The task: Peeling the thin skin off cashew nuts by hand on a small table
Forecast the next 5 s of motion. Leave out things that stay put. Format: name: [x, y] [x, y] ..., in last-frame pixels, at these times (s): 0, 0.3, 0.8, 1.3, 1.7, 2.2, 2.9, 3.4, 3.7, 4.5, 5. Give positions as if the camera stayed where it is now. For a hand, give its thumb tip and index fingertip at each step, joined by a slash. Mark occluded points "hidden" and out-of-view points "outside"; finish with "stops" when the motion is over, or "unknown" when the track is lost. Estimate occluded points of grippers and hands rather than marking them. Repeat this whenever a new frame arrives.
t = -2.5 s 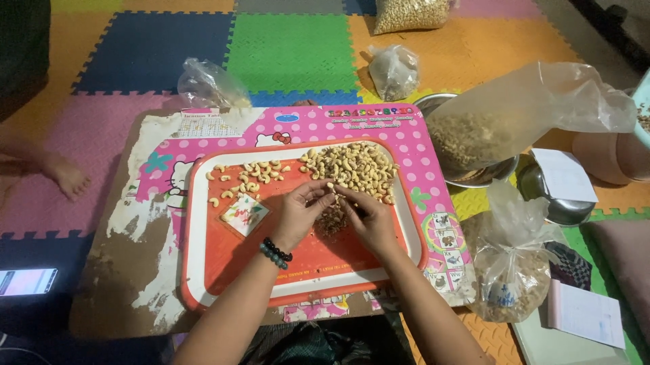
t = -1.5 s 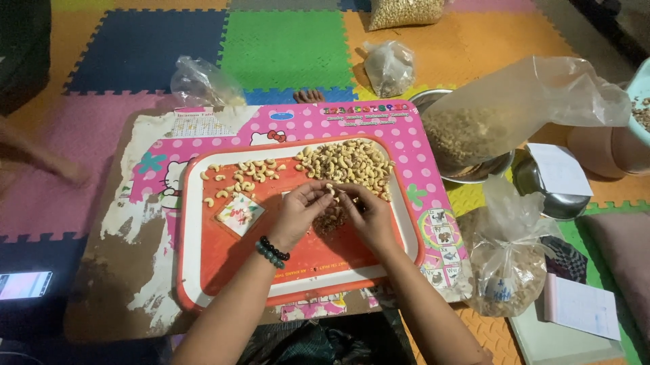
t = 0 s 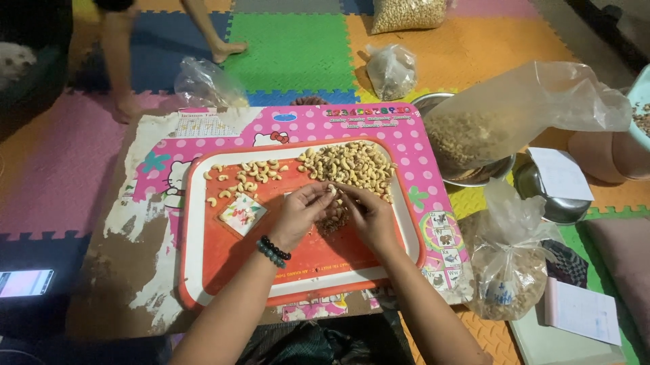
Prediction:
cashew nut: [331, 189] [329, 185] [328, 185] [331, 187] [329, 185] [331, 185] [330, 188] [331, 189] [331, 190] [274, 164] [269, 189]
small thin peeling knife: hidden hidden hidden hidden hidden hidden [337, 192] [339, 193] [339, 195] [368, 185] [364, 185]
left hand: [334, 193]/[333, 185] [334, 191]/[331, 186] [333, 192]/[329, 188] [331, 195]/[330, 185] [329, 193]/[330, 182] [333, 195]/[332, 181] [331, 195]/[330, 184] [334, 193]/[334, 188] [332, 196]/[333, 191] [287, 170]/[274, 153] [327, 199]/[327, 190]
right hand: [343, 197]/[339, 186] [340, 201]/[335, 188] [341, 200]/[335, 188] [343, 198]/[338, 189] [339, 198]/[335, 187] [341, 198]/[335, 186] [338, 201]/[334, 181] [341, 202]/[336, 184] [342, 199]/[336, 188] [364, 185]/[363, 170] [360, 187]/[358, 174]

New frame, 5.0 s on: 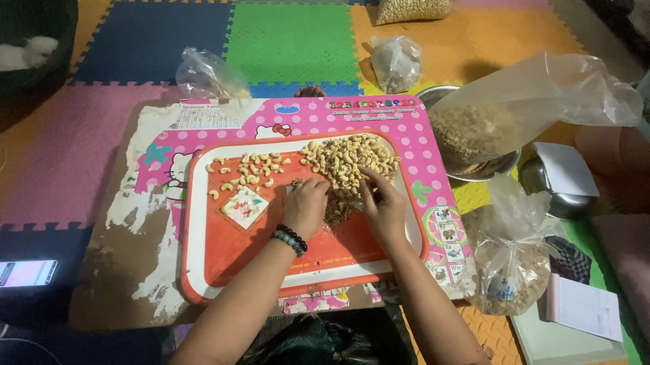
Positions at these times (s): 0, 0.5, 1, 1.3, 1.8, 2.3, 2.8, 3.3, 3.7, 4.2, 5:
cashew nut: hidden [333, 181] [334, 182] [334, 183] [334, 183] [335, 183] [334, 185] [334, 183] [340, 191] stops
small thin peeling knife: [366, 179] [343, 186] [342, 187] [342, 188] [341, 188] [344, 186] [347, 185] [349, 183] [352, 185] [358, 184] [352, 186]
left hand: [328, 194]/[328, 185] [327, 186]/[327, 178] [332, 191]/[331, 180] [333, 189]/[331, 182] [331, 188]/[331, 182] [330, 185]/[331, 177] [332, 185]/[334, 181] [332, 185]/[330, 178] [344, 197]/[338, 191] [339, 196]/[341, 192] [338, 188]/[336, 183]
right hand: [362, 182]/[360, 169] [340, 194]/[338, 179] [338, 195]/[337, 178] [340, 195]/[337, 179] [346, 195]/[339, 180] [343, 193]/[339, 179] [343, 193]/[339, 184] [345, 190]/[347, 170] [343, 193]/[350, 168] [345, 192]/[354, 170] [339, 197]/[357, 159]

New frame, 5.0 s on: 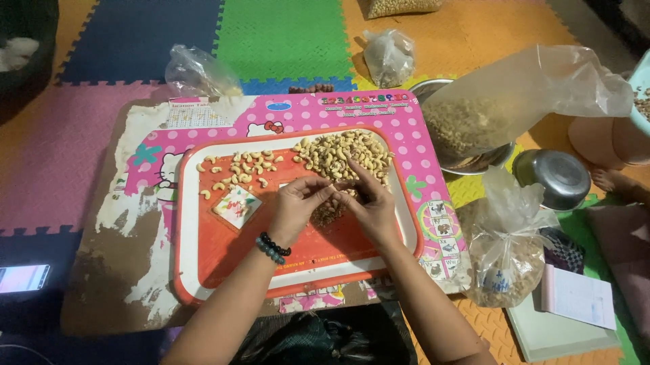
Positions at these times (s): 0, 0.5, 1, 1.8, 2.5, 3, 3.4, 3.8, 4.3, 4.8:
right hand: [334, 195]/[351, 157] [338, 194]/[355, 160] [341, 189]/[354, 157] [333, 194]/[328, 178] [332, 194]/[328, 182] [333, 192]/[330, 176] [333, 193]/[330, 182] stops

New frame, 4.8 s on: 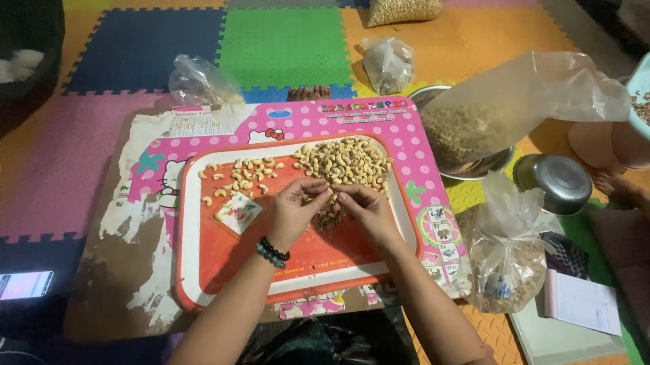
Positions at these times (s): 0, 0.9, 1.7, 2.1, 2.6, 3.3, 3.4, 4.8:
left hand: [329, 193]/[323, 180] [326, 188]/[325, 178] [328, 190]/[327, 185] [334, 199]/[330, 193] [329, 191]/[325, 189] [335, 194]/[331, 191] [321, 186]/[318, 184] [323, 194]/[324, 181]

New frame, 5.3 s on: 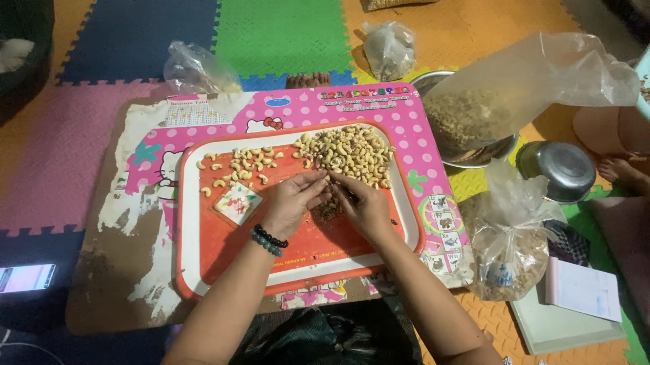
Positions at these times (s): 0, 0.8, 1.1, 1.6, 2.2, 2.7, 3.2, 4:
cashew nut: [328, 178] [328, 180] [329, 180] [326, 180] [326, 180] [266, 153] hidden hidden
left hand: [323, 182]/[324, 175] [323, 181]/[322, 178] [322, 182]/[322, 180] [322, 182]/[321, 180] [324, 183]/[321, 181] [270, 162]/[270, 152] [262, 165]/[265, 161] [292, 173]/[295, 165]

